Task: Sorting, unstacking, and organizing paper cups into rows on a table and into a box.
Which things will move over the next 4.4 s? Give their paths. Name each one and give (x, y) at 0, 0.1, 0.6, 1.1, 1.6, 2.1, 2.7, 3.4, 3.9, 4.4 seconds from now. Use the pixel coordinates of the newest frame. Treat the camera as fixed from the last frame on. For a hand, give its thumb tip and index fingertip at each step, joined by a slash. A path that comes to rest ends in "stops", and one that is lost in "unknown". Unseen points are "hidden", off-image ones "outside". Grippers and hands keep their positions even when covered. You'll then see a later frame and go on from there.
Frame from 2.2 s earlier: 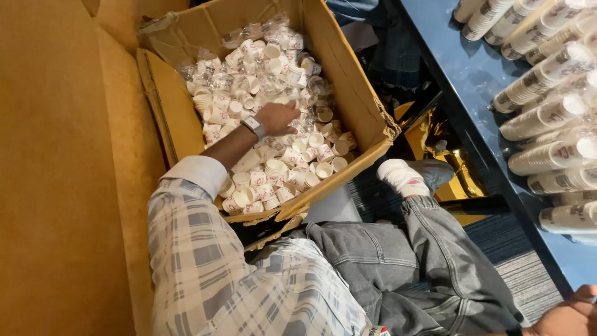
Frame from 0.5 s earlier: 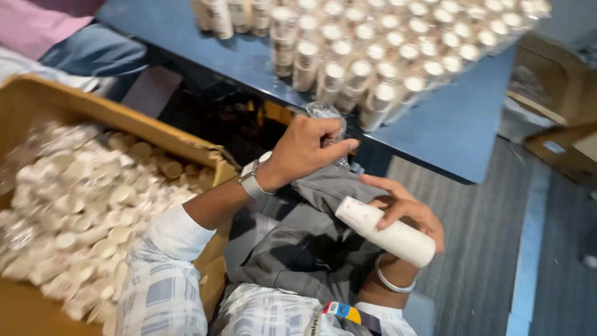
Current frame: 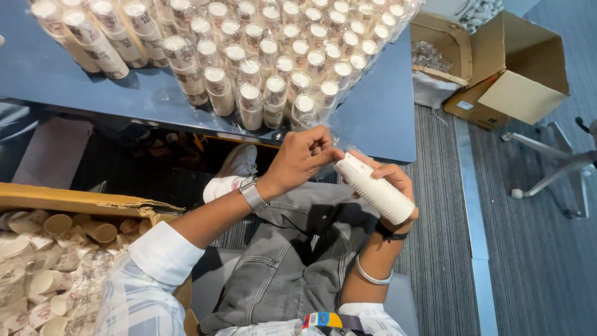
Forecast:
tall stack of white paper cups: (375, 189) (379, 180) (376, 174) (370, 178) (366, 176) (357, 155) (352, 145) (357, 169) (363, 171) (364, 169)
clear plastic sleeve: (328, 138) (335, 129) (332, 127) (331, 132) (331, 136) (338, 116) (346, 124) (354, 162) (359, 167) (361, 165)
left hand: (342, 151)/(324, 155) (341, 152)/(327, 151) (347, 169)/(340, 161) (351, 174)/(341, 168) (352, 175)/(352, 164) (351, 178)/(356, 166) (347, 190)/(361, 179) (335, 141)/(325, 124) (321, 133)/(320, 133) (320, 135)/(322, 122)
right hand: (412, 207)/(372, 175) (416, 205)/(376, 169) (394, 190)/(375, 156) (370, 173)/(367, 146) (373, 191)/(371, 147) (362, 168)/(370, 156) (356, 161)/(363, 149) (379, 173)/(376, 161) (382, 178)/(385, 164) (389, 181)/(384, 164)

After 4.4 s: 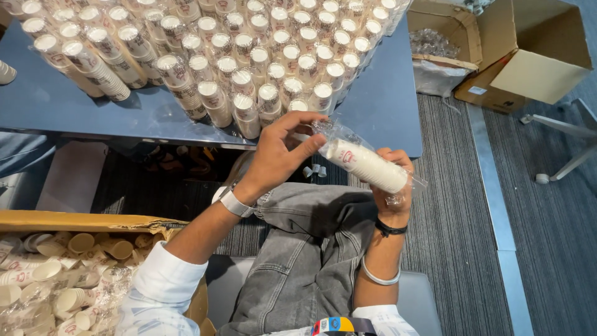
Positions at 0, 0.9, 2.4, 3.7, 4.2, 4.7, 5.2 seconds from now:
tall stack of white paper cups: (366, 165) (351, 180) (325, 192) (373, 154) (349, 150) (341, 138) (345, 137)
clear plastic sleeve: (361, 161) (357, 181) (325, 192) (376, 156) (352, 152) (343, 141) (347, 139)
left hand: (316, 134)/(317, 121) (332, 195)/(339, 160) (344, 184)/(332, 165) (345, 172)/(342, 155) (320, 146)/(323, 145) (312, 138)/(315, 133) (315, 141)/(318, 133)
right hand: (391, 176)/(386, 159) (368, 177)/(380, 164) (359, 171)/(353, 159) (361, 162)/(367, 140) (408, 169)/(391, 148) (378, 156)/(378, 152) (391, 160)/(384, 145)

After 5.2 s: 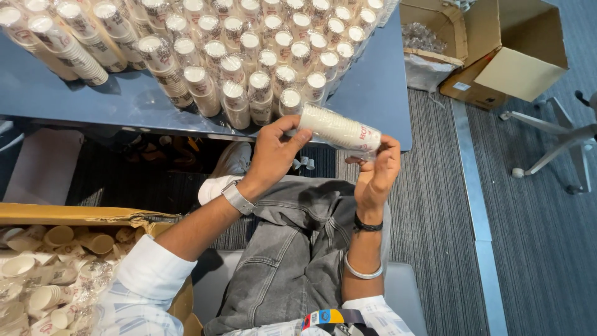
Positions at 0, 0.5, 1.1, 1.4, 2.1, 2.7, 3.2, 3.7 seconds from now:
tall stack of white paper cups: (340, 130) (376, 148) (419, 138) (407, 91) (414, 19) outside (408, 1) (395, 0)
clear plastic sleeve: (341, 132) (377, 149) (421, 140) (407, 91) (414, 19) outside (408, 1) (395, 0)
left hand: (309, 133)/(311, 125) (341, 179)/(346, 156) (344, 204)/(338, 196) (344, 221)/(329, 209) (343, 206)/(332, 195) (339, 200)/(327, 190) (329, 197)/(326, 190) (331, 202)/(321, 197)
right hand: (385, 154)/(378, 139) (365, 163)/(409, 134) (401, 137)/(440, 124) (388, 96)/(420, 82) (396, 30)/(416, 19) (384, 8)/outside (431, 8)/outside (419, 8)/(396, 2)

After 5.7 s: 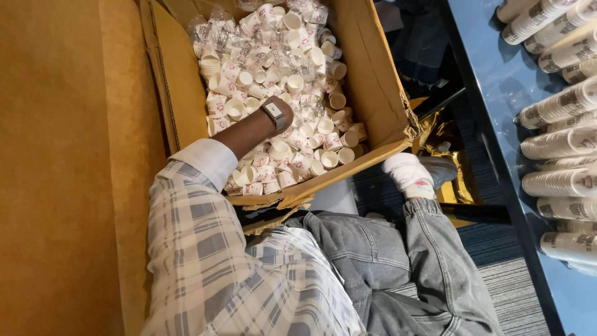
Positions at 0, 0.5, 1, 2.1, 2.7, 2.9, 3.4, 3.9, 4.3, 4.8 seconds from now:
short stack of white paper cups: hidden hidden (295, 110) (583, 285) (562, 289) (544, 287) (556, 281) (520, 276) (519, 278) (518, 285)
left hand: (288, 142)/(293, 139) (279, 143)/(285, 132) (303, 112)/(319, 93) (590, 281)/outside (585, 283)/outside (578, 281)/(583, 266) (579, 261)/(564, 267) (574, 264)/(544, 283) (565, 293)/(550, 293) (557, 308)/(540, 305)

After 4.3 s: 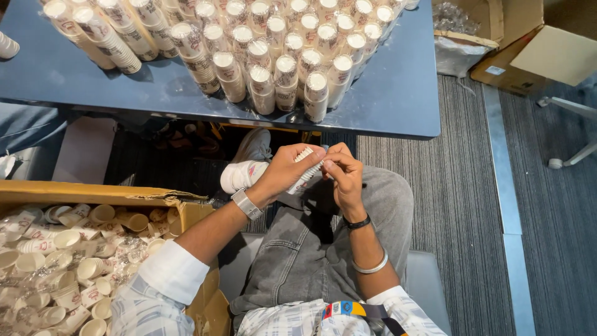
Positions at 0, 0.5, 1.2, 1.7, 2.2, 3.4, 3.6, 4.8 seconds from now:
short stack of white paper cups: (306, 170) (309, 175) (303, 169) (311, 161) stops
white paper cup with red print: hidden hidden hidden hidden (443, 75) (397, 103) (397, 103) hidden
white paper cup with red print: hidden hidden hidden hidden hidden hidden (343, 133) (399, 105)
left hand: (320, 151)/(325, 153) (329, 161)/(331, 164) (308, 142)/(312, 147) (322, 157)/(319, 158) stops
right hand: (327, 161)/(323, 161) (405, 109)/(408, 105) (296, 193)/(311, 147) (330, 163)/(327, 159) (441, 92)/(443, 88) (328, 163)/(326, 159) (355, 140)/(354, 135) (345, 151)/(344, 138)

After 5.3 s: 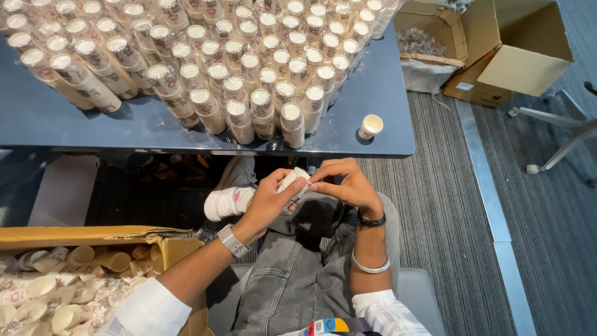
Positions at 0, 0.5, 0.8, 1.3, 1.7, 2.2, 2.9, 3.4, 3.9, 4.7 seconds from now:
white paper cup with red print: hidden (396, 113) (377, 120) (373, 124) (373, 126) hidden hidden hidden hidden hidden
right hand: (313, 189)/(311, 184) (397, 125)/(400, 119) (382, 132)/(383, 120) (362, 136)/(379, 114) (312, 184)/(308, 181) (364, 141)/(365, 134) (368, 128)/(383, 111) (334, 157)/(337, 144) (308, 189)/(307, 186) (378, 130)/(382, 121)

